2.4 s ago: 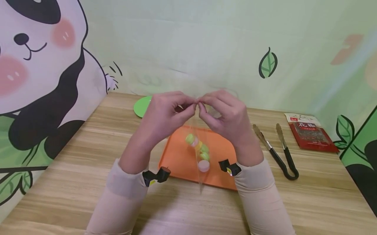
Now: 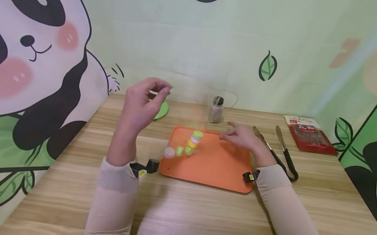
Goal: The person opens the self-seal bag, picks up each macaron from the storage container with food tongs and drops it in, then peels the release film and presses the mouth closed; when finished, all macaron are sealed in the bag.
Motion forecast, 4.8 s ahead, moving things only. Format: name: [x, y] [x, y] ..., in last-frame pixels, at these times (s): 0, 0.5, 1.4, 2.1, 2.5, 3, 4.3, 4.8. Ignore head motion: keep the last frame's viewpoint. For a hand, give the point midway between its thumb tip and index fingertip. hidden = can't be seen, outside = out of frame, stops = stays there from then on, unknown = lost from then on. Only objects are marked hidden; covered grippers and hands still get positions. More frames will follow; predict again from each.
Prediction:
clear self-seal bag of macarons: [190, 125] [192, 125] [193, 124] [200, 126] [208, 131] [205, 136] stops
left hand: [169, 91] [172, 92] [176, 96] [177, 103] [180, 105] [182, 107] [180, 107] [181, 110]
right hand: [216, 133] [214, 129] [218, 105] [224, 103] [233, 106] [229, 111] [234, 112] [234, 111]

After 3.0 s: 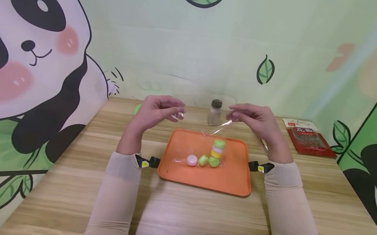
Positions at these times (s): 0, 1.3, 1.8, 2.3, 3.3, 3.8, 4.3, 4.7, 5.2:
clear self-seal bag of macarons: [203, 139] [204, 137] [205, 137] [203, 136] [205, 132] [203, 132] [206, 133] [212, 141] [204, 144]
left hand: [181, 110] [178, 110] [179, 113] [180, 110] [180, 109] [182, 112] [179, 111] [180, 112] [188, 112]
right hand: [227, 114] [232, 114] [232, 114] [227, 116] [231, 112] [220, 120] [234, 119] [243, 118] [229, 120]

